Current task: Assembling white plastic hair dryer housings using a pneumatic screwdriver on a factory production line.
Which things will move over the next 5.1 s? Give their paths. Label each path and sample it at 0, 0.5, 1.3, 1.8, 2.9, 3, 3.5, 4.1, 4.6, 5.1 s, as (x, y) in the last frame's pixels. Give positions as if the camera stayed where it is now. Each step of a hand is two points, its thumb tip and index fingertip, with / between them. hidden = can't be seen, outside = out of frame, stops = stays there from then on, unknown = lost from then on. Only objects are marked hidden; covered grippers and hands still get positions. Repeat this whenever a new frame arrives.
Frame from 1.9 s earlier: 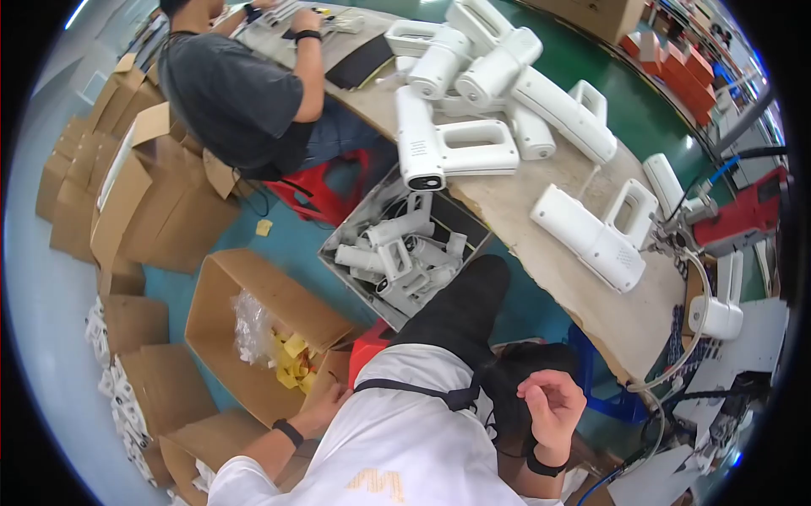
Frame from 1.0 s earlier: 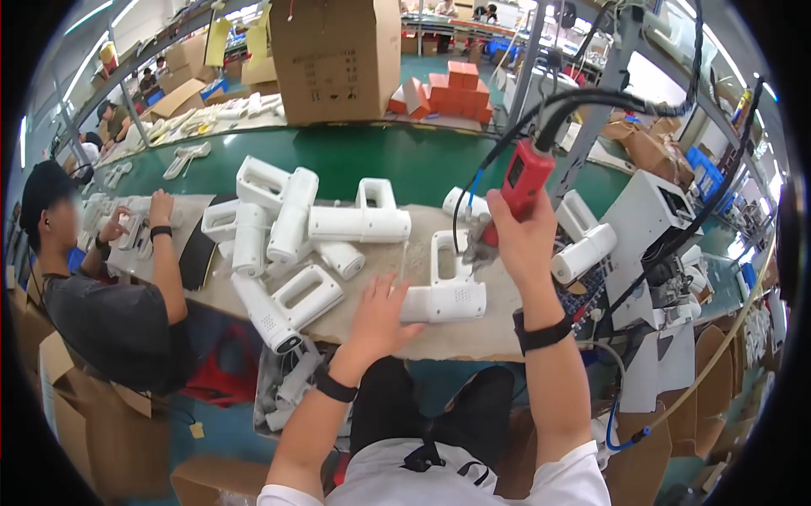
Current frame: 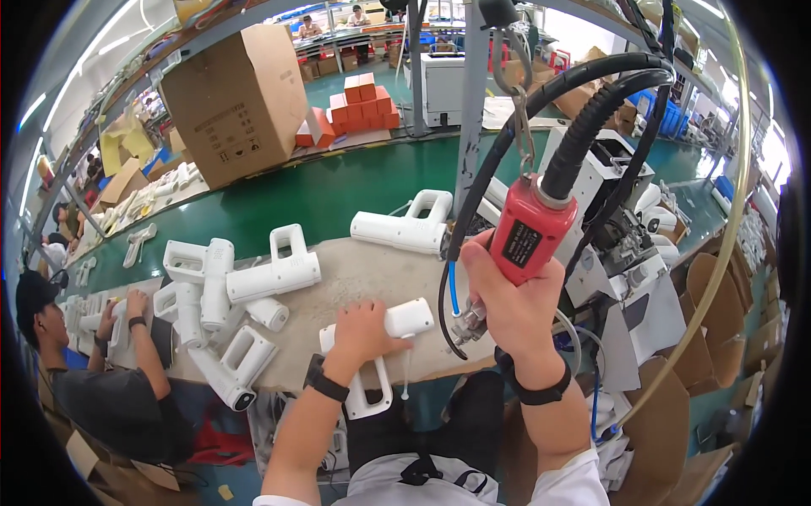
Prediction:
red pneumatic screwdriver: (522, 243) (461, 244) (481, 240) (464, 221) (473, 237) (466, 239) (472, 219) (378, 225) (417, 222) (393, 249)
white hair dryer housing: (375, 336) (360, 344) (363, 344) (374, 339) (372, 336) (373, 335) (369, 339) (377, 339) (382, 320) (386, 322)
left hand: (407, 344)/(380, 313) (416, 351)/(410, 332) (395, 340)/(403, 330) (422, 334)/(398, 302) (421, 334)/(398, 312) (422, 335)/(398, 312) (374, 364)/(353, 323) (387, 358)/(365, 320) (391, 342)/(371, 309) (392, 338)/(366, 296)
right hand: (469, 249)/(471, 246) (397, 250)/(403, 247) (408, 243)/(410, 235) (416, 220)/(421, 223) (423, 238)/(430, 239) (419, 242)/(426, 243) (406, 218)/(415, 220) (347, 231)/(353, 239) (368, 228)/(374, 231) (358, 252)/(366, 263)

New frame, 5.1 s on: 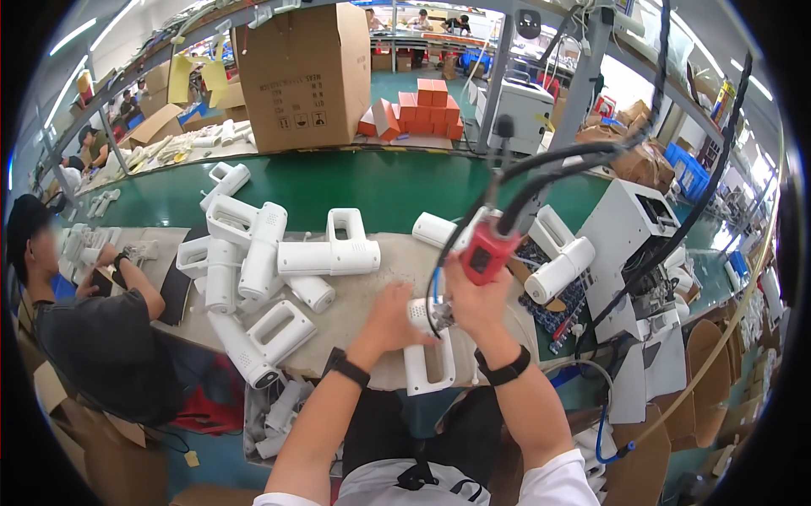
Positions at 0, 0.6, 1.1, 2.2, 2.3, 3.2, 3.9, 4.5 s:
red pneumatic screwdriver: (484, 256) (498, 205) (469, 210) (456, 237) (436, 243) (450, 251) (499, 274) (484, 268)
white hair dryer housing: (433, 324) (441, 329) (440, 328) (439, 323) (439, 320) (440, 324) (427, 295) (415, 301)
left hand: (433, 340)/(415, 295) (427, 347)/(398, 305) (428, 346)/(401, 311) (432, 347)/(402, 298) (428, 345)/(399, 299) (435, 353)/(407, 307) (418, 324)/(393, 288) (412, 326)/(395, 287)
right hand: (451, 251)/(454, 263) (436, 201)/(440, 209) (417, 210)/(420, 217) (401, 239)/(406, 245) (392, 245)/(397, 254) (413, 249)/(419, 261) (470, 272)/(472, 277) (420, 278)/(429, 276)

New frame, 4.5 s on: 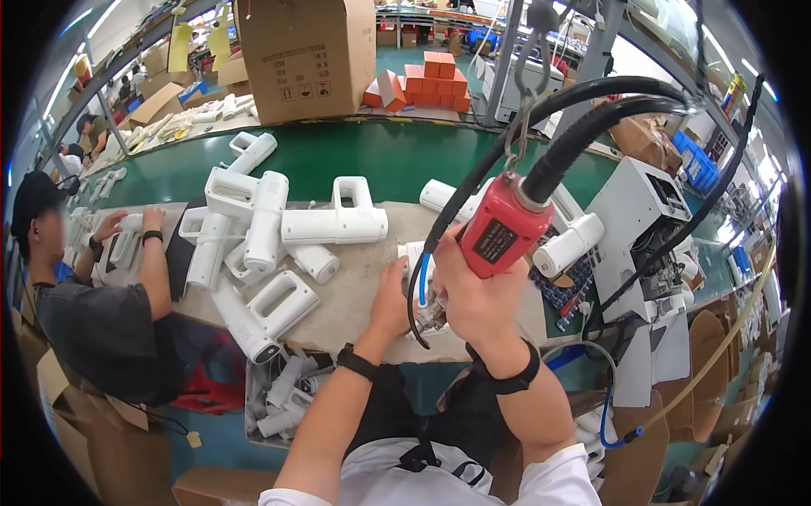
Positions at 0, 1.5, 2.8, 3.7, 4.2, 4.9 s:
red pneumatic screwdriver: (499, 235) (446, 157) (469, 167) (641, 311) (663, 301) (611, 238)
white hair dryer housing: (424, 271) (443, 406) hidden hidden hidden hidden
white hair dryer housing: (451, 201) (451, 201) (451, 201) (450, 183) (427, 297) (421, 292)
left hand: (421, 297)/(405, 256) (380, 438)/(377, 364) (372, 329)/(364, 289) (451, 202)/(462, 172) (397, 304)/(432, 299) (468, 310)/(461, 276)
right hand: (439, 237)/(448, 236) (487, 434)/(481, 403) (440, 181)/(477, 151) (596, 298)/(620, 287) (625, 292)/(640, 277) (578, 224)/(581, 224)

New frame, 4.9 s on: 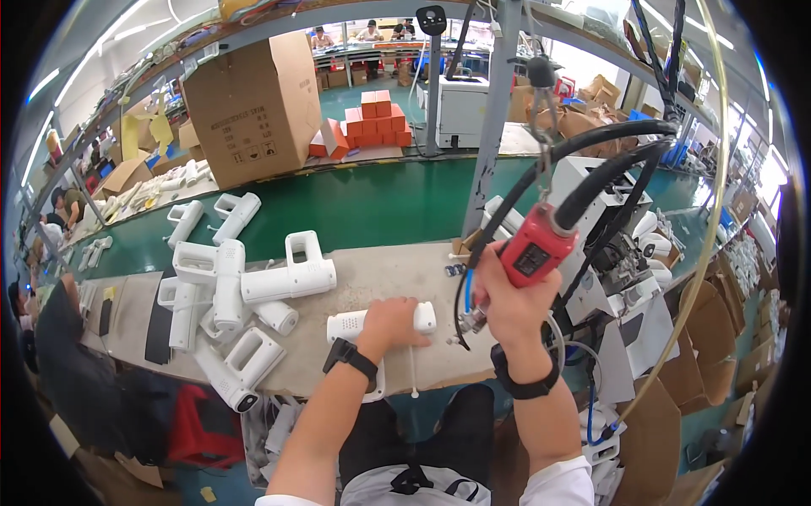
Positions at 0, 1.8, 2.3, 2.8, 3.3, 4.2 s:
red pneumatic screwdriver: (530, 254) (473, 235) (407, 214) (432, 212) (400, 247) (359, 222)
white hair dryer housing: (378, 331) (368, 334) (374, 334) (384, 323) (384, 329) (392, 319)
left hand: (425, 341)/(414, 310) (375, 357)/(358, 309) (392, 357)/(367, 314) (396, 343)/(376, 306) (398, 339)/(370, 298) (386, 342)/(358, 322)
right hand: (485, 250)/(489, 249) (420, 237)/(425, 245) (366, 218)/(369, 228) (377, 218)/(379, 226) (363, 255)/(374, 265) (322, 228)/(328, 234)

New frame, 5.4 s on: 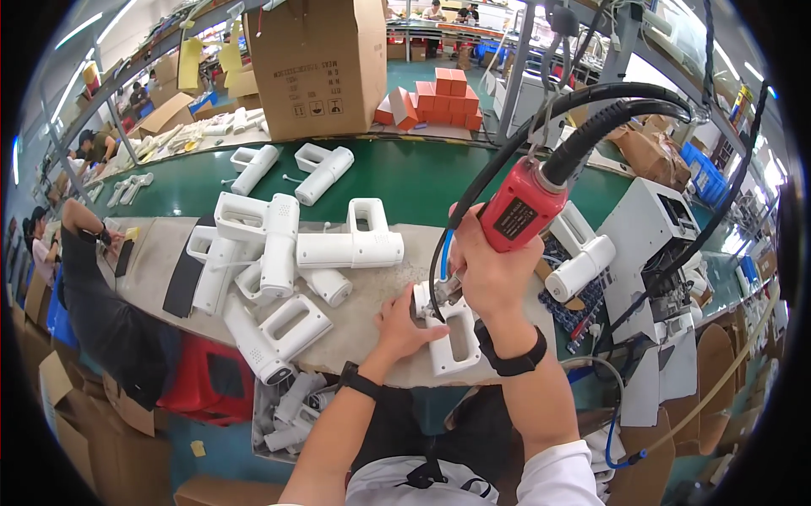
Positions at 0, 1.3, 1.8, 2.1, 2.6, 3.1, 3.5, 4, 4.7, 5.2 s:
red pneumatic screwdriver: (514, 215) (537, 264) (524, 258) (501, 262) (545, 224) (509, 243) stops
white hair dryer housing: (456, 311) (447, 283) (441, 284) (438, 287) (438, 300) (424, 405) (545, 487) hidden hidden hidden
left hand: (445, 333)/(411, 288) (443, 313)/(417, 278) (438, 313)/(419, 278) (434, 316)/(418, 279) (423, 321)/(401, 285) (365, 432)/(349, 381) (419, 436)/(426, 393) (427, 414)/(425, 383) (362, 324)/(362, 324) (389, 317)/(391, 321)
right hand: (456, 216)/(456, 222) (507, 257)/(506, 267) (474, 258)/(475, 265) (453, 264)/(457, 273) (494, 238)/(503, 223) (464, 430)/(479, 397) (588, 501)/(585, 483) outside (370, 444)/(377, 434) (396, 461)/(398, 456)

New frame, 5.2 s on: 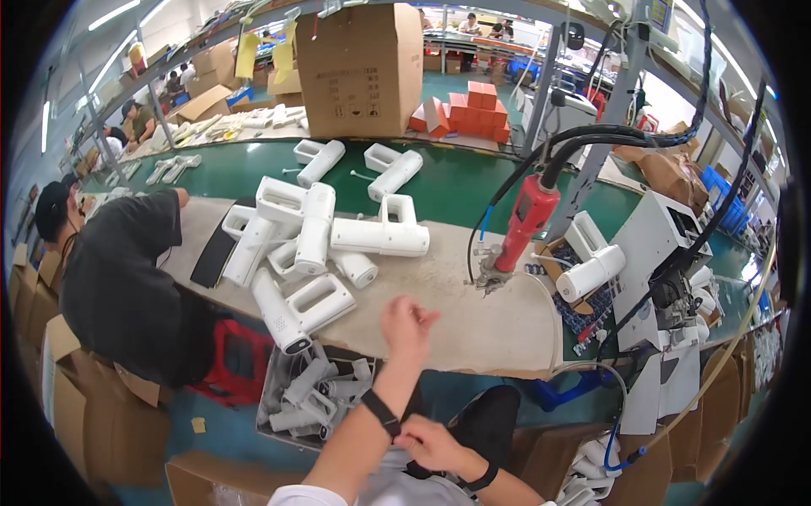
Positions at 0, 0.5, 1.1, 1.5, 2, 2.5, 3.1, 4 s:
red pneumatic screwdriver: (525, 225) (525, 225) (525, 225) (525, 225) (547, 230) (645, 271) (617, 248) (564, 213)
white hair dryer housing: (381, 235) (381, 235) (381, 235) (381, 235) (378, 235) (428, 280) (436, 308) (439, 307)
left hand: (405, 299)/(407, 302) (449, 316)/(450, 309) (419, 293)/(419, 292) (394, 262)/(391, 261) (404, 229)/(394, 242) (405, 285)/(408, 272) (485, 322)/(465, 295) (492, 295)/(479, 288)
right hand: (396, 438)/(399, 433) (389, 405)/(404, 397) (382, 402)/(391, 392) (438, 371)/(462, 348) (515, 224)/(526, 220) (610, 257)/(614, 251) (579, 234)/(581, 234) (528, 209)/(531, 211)

